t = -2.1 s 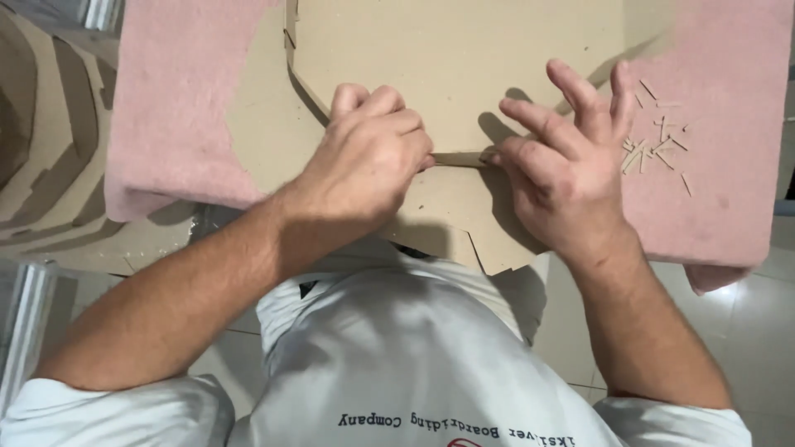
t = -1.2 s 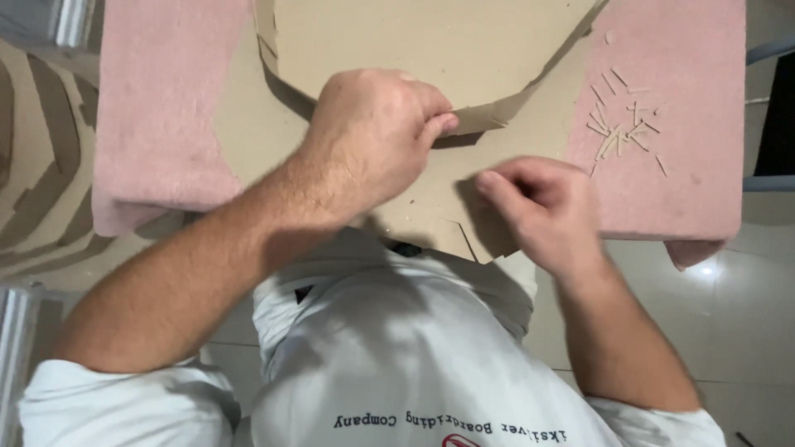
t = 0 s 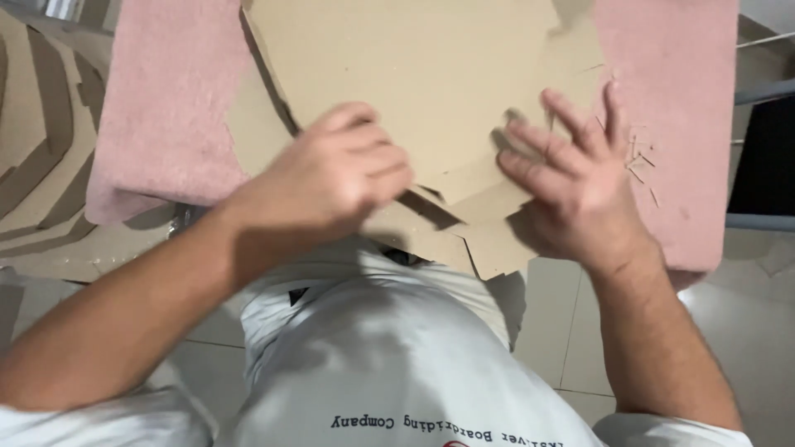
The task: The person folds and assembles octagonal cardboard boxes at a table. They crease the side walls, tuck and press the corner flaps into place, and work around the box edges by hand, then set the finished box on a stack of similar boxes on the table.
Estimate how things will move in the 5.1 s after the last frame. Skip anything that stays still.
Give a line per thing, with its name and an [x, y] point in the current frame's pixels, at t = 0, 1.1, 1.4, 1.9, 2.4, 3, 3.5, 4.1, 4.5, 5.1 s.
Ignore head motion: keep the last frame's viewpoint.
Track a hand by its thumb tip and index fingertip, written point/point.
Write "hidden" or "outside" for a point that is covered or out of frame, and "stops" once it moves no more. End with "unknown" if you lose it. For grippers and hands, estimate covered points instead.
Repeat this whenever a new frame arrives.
octagonal cardboard box lid: [416, 75] [435, 72] [449, 72] [451, 77] [431, 69] [418, 102] [421, 89] [431, 81] [438, 76] [437, 84]
left hand: [421, 223]/[402, 183] [371, 159]/[386, 182] [440, 156]/[412, 138] [424, 147]/[421, 159] [457, 126]/[432, 144] [326, 157]/[321, 133] [399, 168]/[377, 171] [379, 142]/[383, 168] [454, 150]/[430, 119] [444, 155]/[428, 165]
right hand: [515, 182]/[488, 152] [490, 156]/[498, 165] [488, 150]/[496, 160] [491, 120]/[490, 137] [465, 184]/[467, 162] [587, 186]/[649, 160] [489, 178]/[484, 174] [491, 160]/[497, 160] [494, 149]/[497, 154] [487, 134]/[498, 147]

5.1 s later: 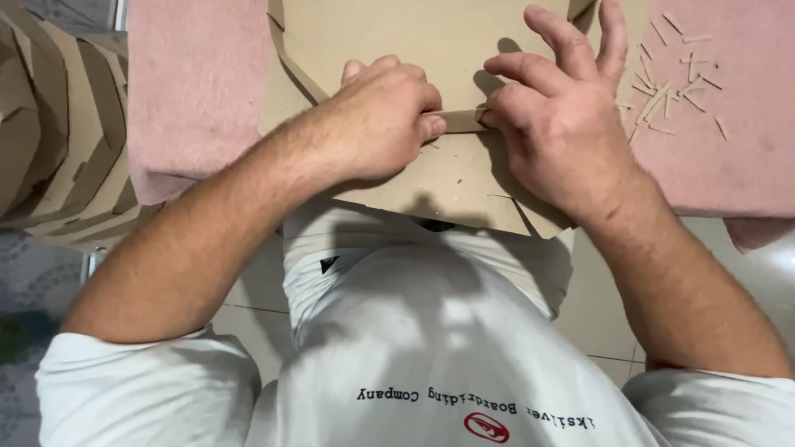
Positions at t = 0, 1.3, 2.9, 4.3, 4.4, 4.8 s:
octagonal cardboard box lid: [435, 43] outside hidden outside [550, 89] [646, 237]
octagonal cardboard box tray: [25, 93] [25, 93] [25, 93] [666, 252] [696, 325] [643, 356]
left hand: [447, 120]/[431, 134] [466, 137]/[445, 140] outside [390, 214]/[334, 44] [447, 264]/[425, 137] [535, 287]/[549, 217]
right hand: [491, 94]/[504, 107] [525, 145]/[533, 109] unknown

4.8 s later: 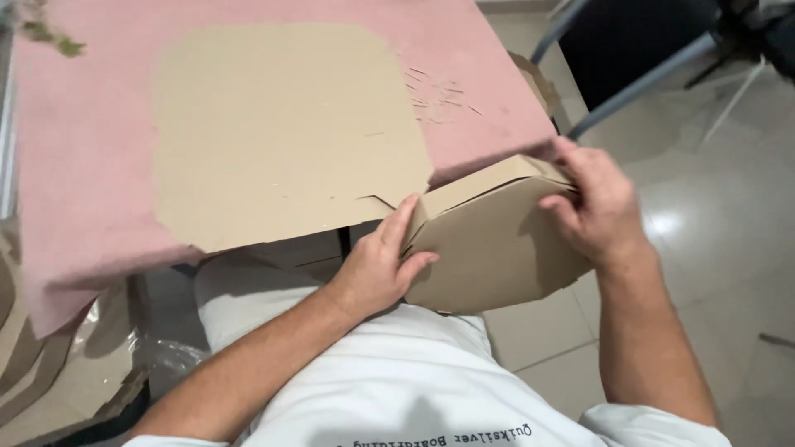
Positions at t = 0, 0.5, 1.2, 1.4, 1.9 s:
octagonal cardboard box lid: [478, 181] [510, 209] [549, 201] stops
octagonal cardboard box tray: [491, 246] [507, 268] [528, 273] [525, 272] [531, 268]
left hand: [433, 255]/[411, 197] [436, 274]/[423, 230] [503, 228]/[529, 203] [504, 227]/[523, 197] [496, 225]/[523, 200]
right hand: [542, 204]/[566, 138] [607, 271]/[629, 218] [600, 255]/[603, 237] [597, 255]/[602, 244] [599, 245]/[620, 235]

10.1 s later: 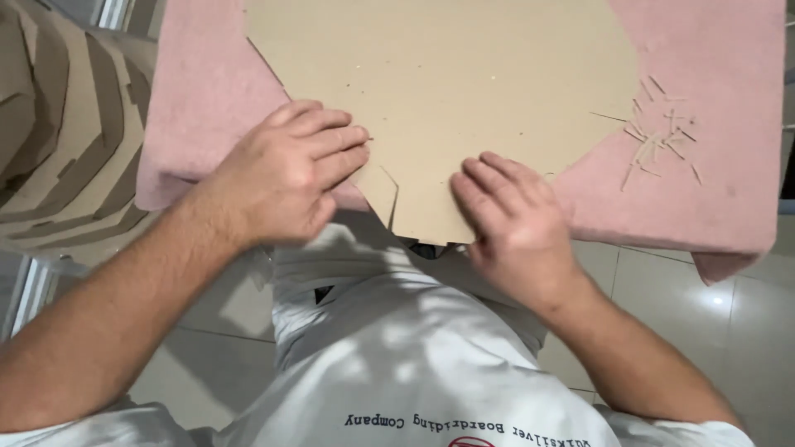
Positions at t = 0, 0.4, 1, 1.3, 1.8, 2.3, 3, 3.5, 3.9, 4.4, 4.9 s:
flat die-cut cardboard sheet: [441, 81] [437, 67] [428, 68] [432, 72] [438, 77] [461, 82] [434, 96] [373, 61] [380, 78] [347, 97] [348, 77]
left hand: [341, 185]/[371, 154] [423, 176]/[407, 180] [420, 179]/[390, 111] [426, 197]/[398, 88] [422, 174]/[414, 179] [436, 199]/[414, 134] [323, 228]/[342, 198] [373, 168]/[349, 178] [418, 207]/[386, 121] [399, 218]/[390, 232] [332, 222]/[323, 182]
right hand: [484, 213]/[461, 180] [479, 250]/[478, 192] [457, 188]/[493, 164] [441, 189]/[493, 125] [451, 184]/[463, 183] [464, 193]/[482, 159] [452, 184]/[452, 192] [428, 163]/[446, 153] [472, 193]/[500, 161] [484, 253]/[494, 193] [417, 196]/[414, 175]

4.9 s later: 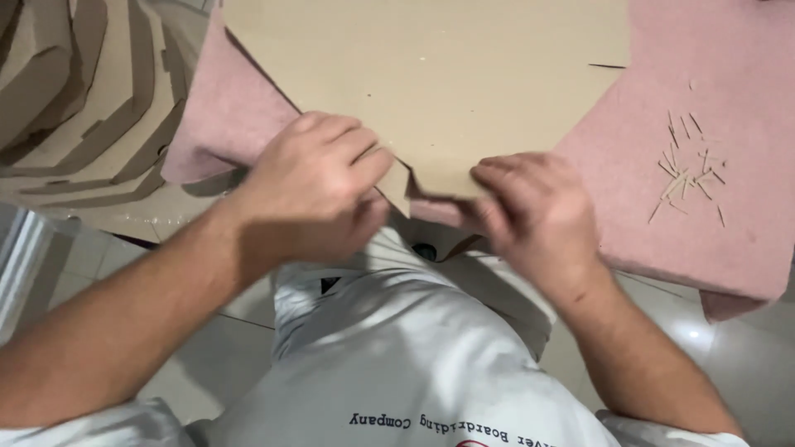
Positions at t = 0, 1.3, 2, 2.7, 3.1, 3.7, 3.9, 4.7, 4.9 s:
flat die-cut cardboard sheet: [435, 62] [446, 55] [430, 45] [438, 74] [427, 67] [482, 104] [478, 92] [463, 80] [432, 72]
left hand: [394, 202]/[389, 163] [446, 153]/[407, 57] [424, 158]/[404, 51] [444, 175]/[412, 159] [482, 190]/[464, 105] [405, 204]/[416, 190] [404, 202]/[434, 176] [500, 197]/[496, 102] [510, 196]/[503, 122]
right hand: [478, 190]/[480, 169] [471, 148]/[500, 126] [466, 156]/[495, 114] [463, 171]/[479, 159] [491, 167]/[495, 136] [504, 193]/[499, 187] [457, 185]/[469, 172] [534, 169]/[559, 139] [563, 189]/[589, 132]

